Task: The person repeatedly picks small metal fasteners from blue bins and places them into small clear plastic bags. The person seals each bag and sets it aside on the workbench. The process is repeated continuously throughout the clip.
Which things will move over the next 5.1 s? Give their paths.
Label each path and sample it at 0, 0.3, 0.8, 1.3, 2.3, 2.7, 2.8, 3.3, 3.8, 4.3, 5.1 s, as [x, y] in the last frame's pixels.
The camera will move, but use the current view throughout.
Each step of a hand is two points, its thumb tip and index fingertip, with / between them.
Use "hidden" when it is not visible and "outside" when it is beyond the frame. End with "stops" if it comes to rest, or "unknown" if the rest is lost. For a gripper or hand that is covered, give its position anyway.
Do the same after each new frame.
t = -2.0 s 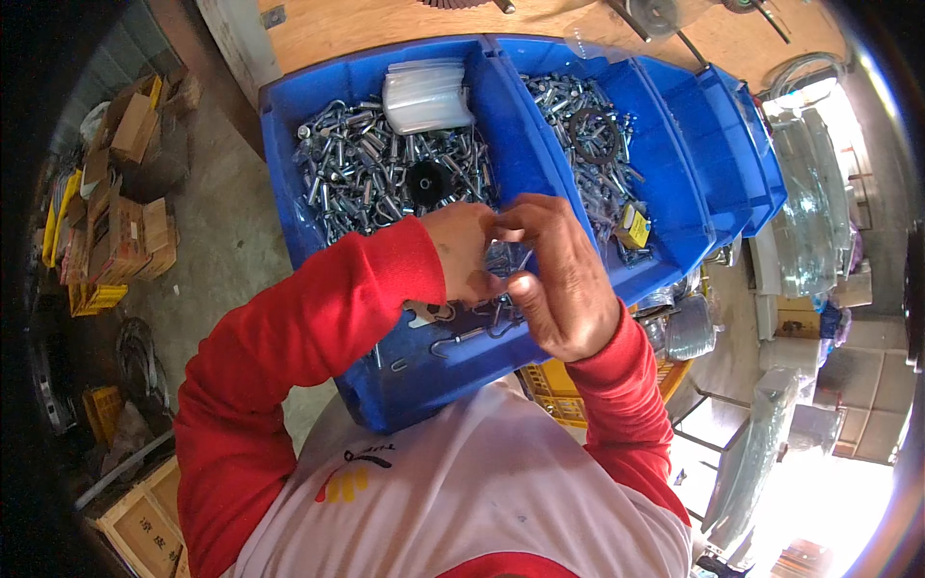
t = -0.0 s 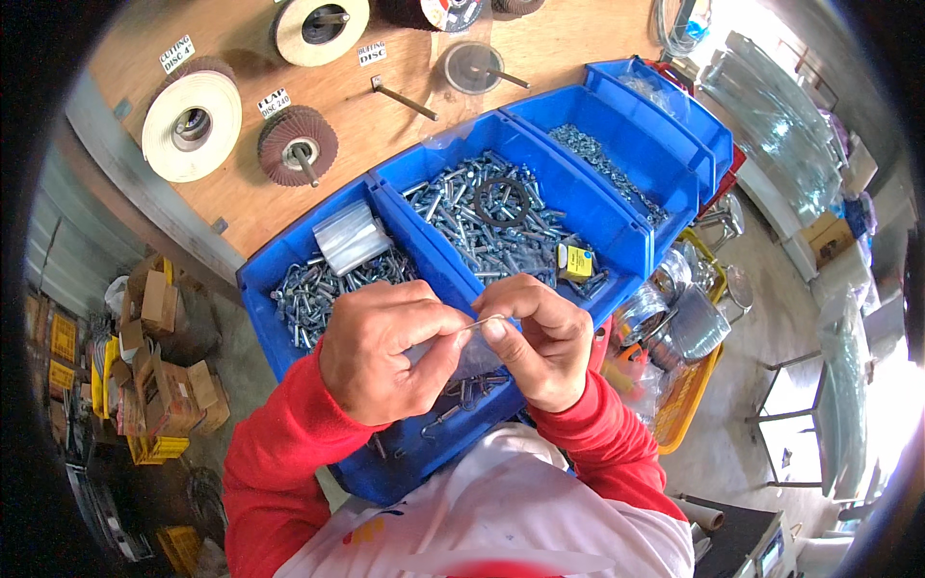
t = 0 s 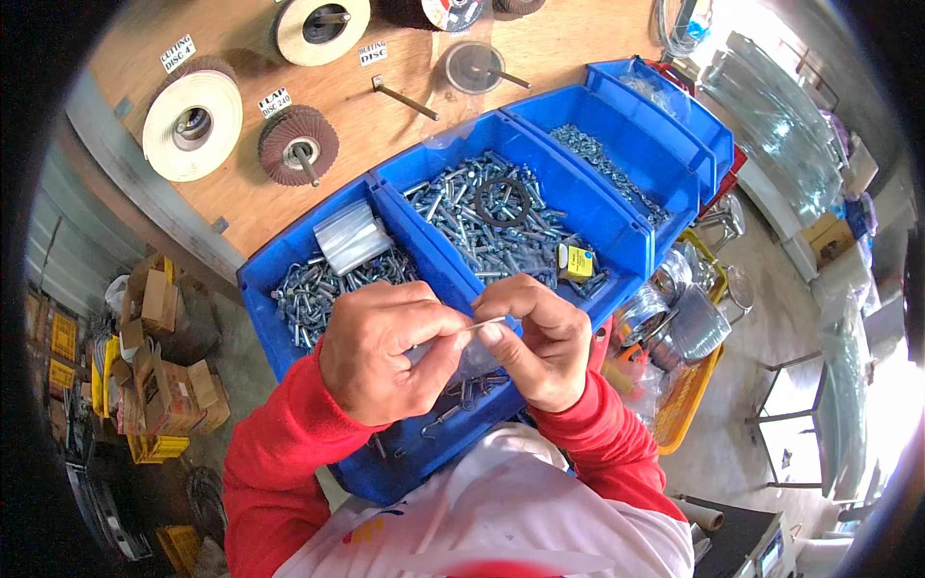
small clear zip bag: [471, 348] [480, 348] [480, 349] [469, 341] [544, 328] [547, 38] [547, 38] hidden hidden hidden hidden
small clear zip bag: hidden hidden hidden hidden hidden hidden hidden [361, 240] [412, 366] [399, 391] [409, 386]
left hand: [458, 335]/[456, 333] [460, 341]/[458, 335] [454, 344]/[455, 337] [442, 327]/[443, 322] [460, 361]/[453, 311] [364, 286]/[355, 279] [358, 278]/[350, 271] [341, 231]/[336, 249] [369, 368]/[376, 388] [417, 417]/[400, 433] [413, 434]/[408, 436]
right hand: [480, 330]/[484, 326] [489, 333]/[492, 327] [494, 330]/[501, 327] [511, 318]/[517, 316] [581, 311]/[569, 305] [666, 44]/[672, 42] [624, 97]/[623, 93] [480, 315]/[486, 289] [447, 339]/[451, 339] [423, 413]/[435, 401] [414, 421]/[425, 415]

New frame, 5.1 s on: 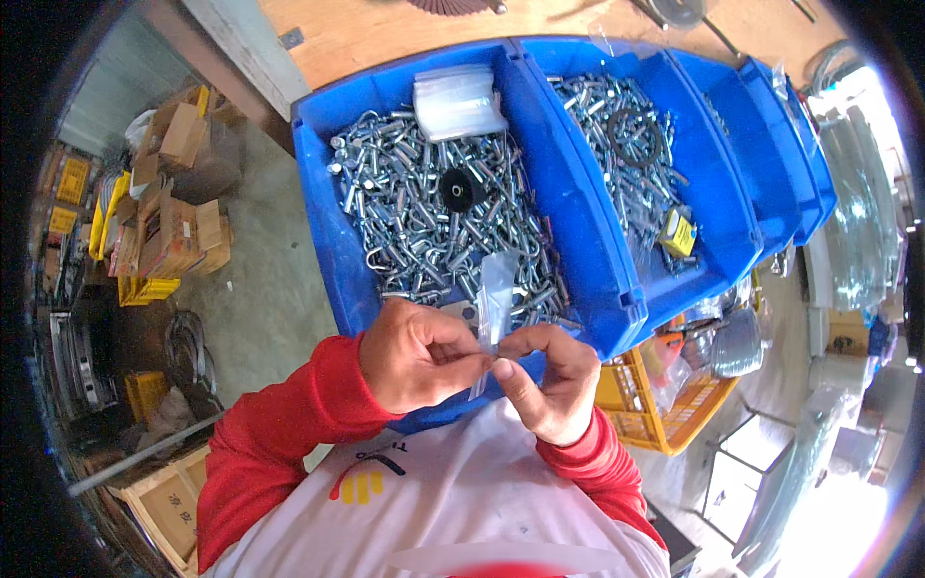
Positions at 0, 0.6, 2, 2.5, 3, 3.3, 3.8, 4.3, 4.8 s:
small clear zip bag: [493, 311] [509, 327] [514, 204] [538, 260] [509, 300] [500, 311] [503, 331] [507, 315] [512, 312]
bunch of metal hook bolts: hidden hidden hidden [548, 284] [555, 291] [529, 308] hidden hidden hidden
left hand: [479, 370]/[470, 370] [486, 367]/[461, 368] [473, 203]/[501, 181] [497, 279]/[518, 250] [508, 321]/[520, 294] [498, 334]/[507, 300] [498, 361]/[511, 302] [490, 343]/[507, 300] [507, 337]/[523, 291]
right hand: [491, 359]/[503, 353] [511, 365]/[511, 372] [471, 306]/[485, 299] [536, 299]/[553, 277] [536, 308]/[533, 286] [529, 317]/[520, 296] [540, 338]/[537, 322] [620, 240]/[608, 227] [630, 233]/[630, 221]

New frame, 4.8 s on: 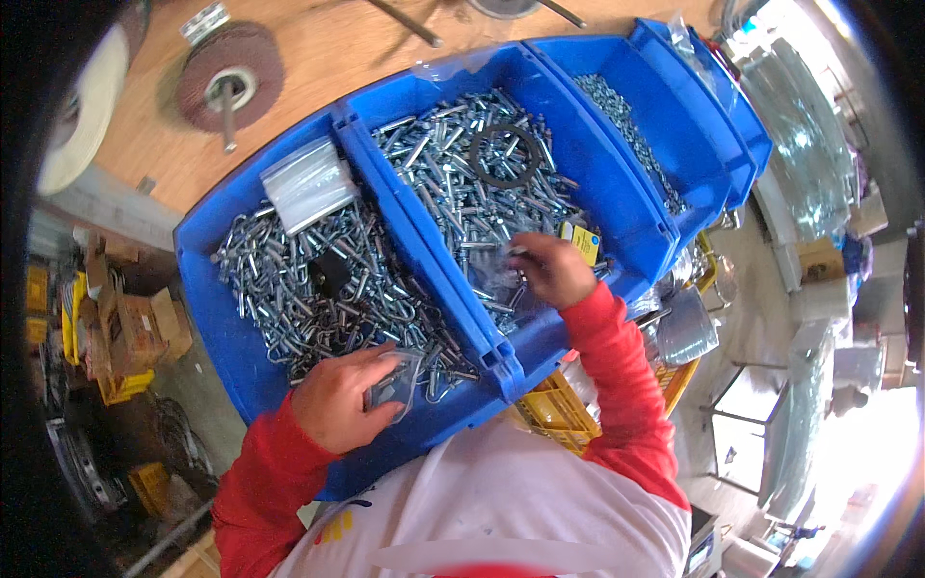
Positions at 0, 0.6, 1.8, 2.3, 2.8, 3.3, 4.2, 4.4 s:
small clear zip bag: [395, 383] [392, 389] [365, 369] [372, 373] [370, 373] [388, 372] [424, 370] [427, 368]
bunch of straight metal bolts: [516, 253] [416, 392] hidden hidden hidden hidden hidden hidden
handful of small metal nuts: hidden hidden hidden [671, 207] [677, 207] [594, 262] [422, 366] [420, 378]
left hand: [395, 408]/[401, 361] [408, 411]/[409, 360] [350, 385]/[347, 347] [351, 384]/[352, 345] [351, 386]/[352, 350] [380, 381]/[381, 335] [411, 394]/[417, 348] [410, 396]/[412, 350]
right hand: [517, 262]/[516, 248] [412, 401]/[395, 376] [635, 206]/[636, 200] [695, 203]/[672, 184] [691, 203]/[677, 184] [587, 243]/[563, 239] [408, 374]/[402, 333] [401, 385]/[406, 329]

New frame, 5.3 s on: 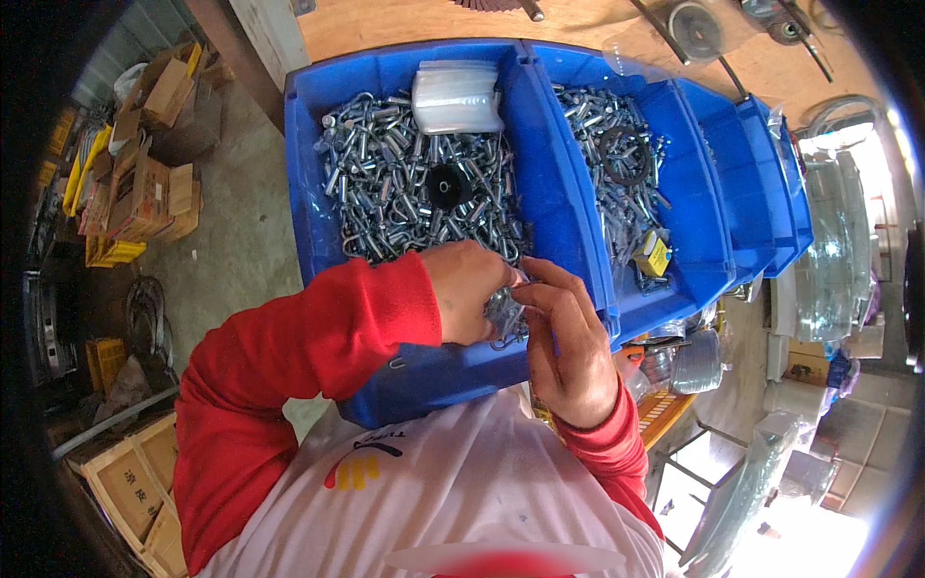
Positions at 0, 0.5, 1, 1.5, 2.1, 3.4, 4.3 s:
small clear zip bag: [504, 311] [506, 320] [578, 355] [615, 357] [600, 361] [614, 359] [638, 353]
left hand: [490, 331]/[506, 290] [461, 344]/[455, 333] [479, 333]/[539, 264] [602, 341]/[600, 338] [585, 351]/[583, 353] [578, 339]/[576, 339] [600, 328]/[590, 319]
right hand: [537, 323]/[519, 288] [530, 328]/[534, 321] [588, 335]/[614, 305] [615, 338]/[633, 318] [605, 344]/[608, 341] [603, 336]/[612, 332] [646, 332]/[639, 328]

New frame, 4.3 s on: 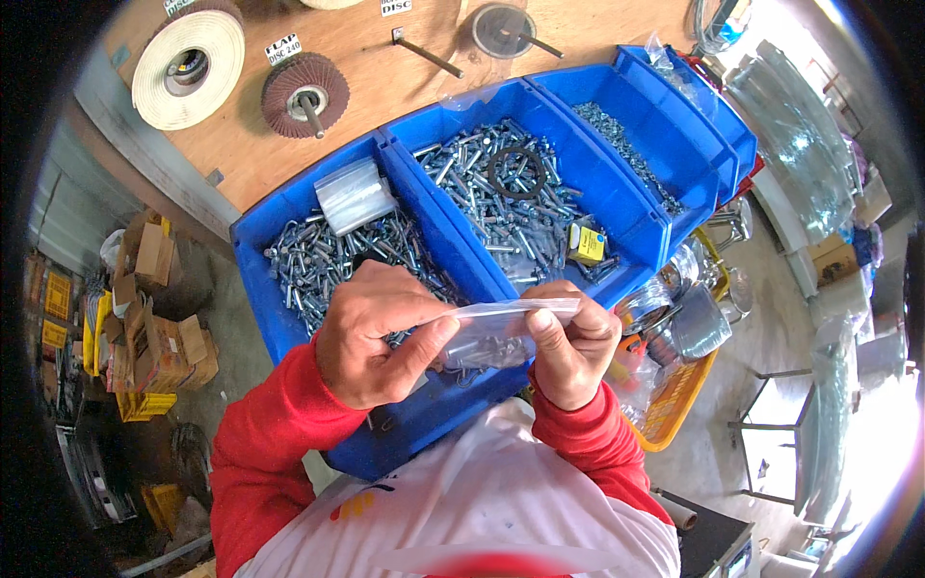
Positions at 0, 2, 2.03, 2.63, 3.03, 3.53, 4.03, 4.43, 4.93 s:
small clear zip bag: [491, 334] [679, 47] [679, 47] hidden hidden hidden hidden hidden hidden
small clear zip bag: hidden hidden hidden [434, 310] [426, 351] [410, 374] [407, 360] [415, 363] [425, 355]
left hand: [456, 327]/[454, 324] [363, 238]/[360, 226] [362, 237]/[359, 227] [415, 267]/[395, 294] [379, 364]/[389, 362] [412, 378]/[399, 389] [423, 377]/[406, 388] [418, 384]/[397, 388] [427, 372]/[410, 374]
right hand: [527, 314]/[522, 314] [706, 79]/[709, 76] [695, 103]/[688, 101] [425, 360]/[457, 246] [473, 335]/[477, 336] [411, 411]/[423, 404] [421, 403]/[428, 399] [434, 381]/[436, 379] [441, 350]/[444, 358]

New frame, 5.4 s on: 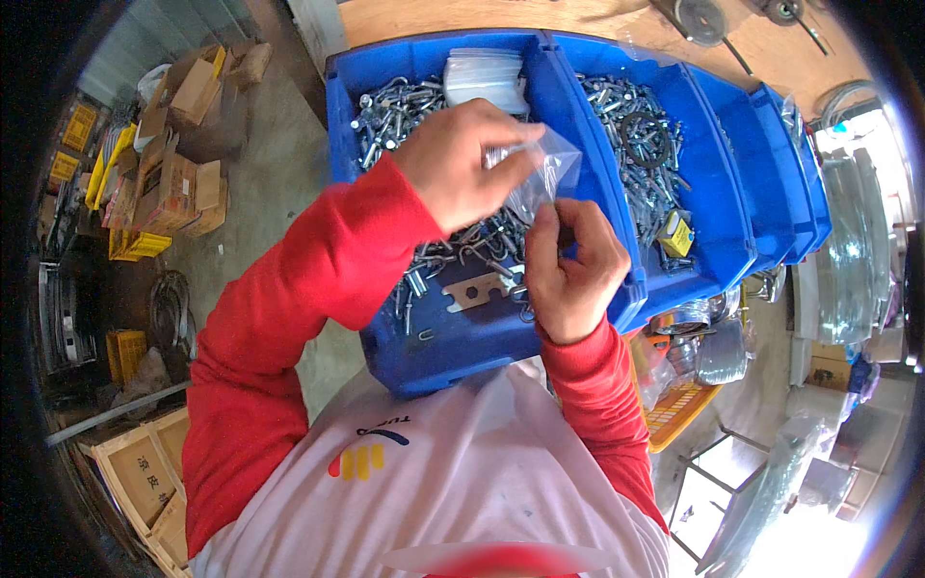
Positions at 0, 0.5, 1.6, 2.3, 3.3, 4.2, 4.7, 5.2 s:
small clear zip bag: [541, 171] [492, 139] [506, 251] [496, 272] [492, 238] [519, 269] [516, 257] [521, 264]
bunch of metal hook bolts: hidden hidden [559, 238] [504, 253] hidden hidden hidden hidden
left hand: [512, 158]/[547, 130] [457, 144]/[490, 115] [506, 281]/[523, 243] [483, 298]/[481, 267] [463, 237]/[496, 213] [494, 277]/[535, 244] [492, 262]/[535, 228] [516, 287]/[545, 251]
right hand: [546, 214]/[549, 218] [476, 281]/[472, 253] [521, 256]/[527, 234] [508, 289]/[512, 254] [567, 264]/[567, 262] [628, 222]/[632, 228] [619, 250]/[628, 249] [536, 272]/[547, 255]

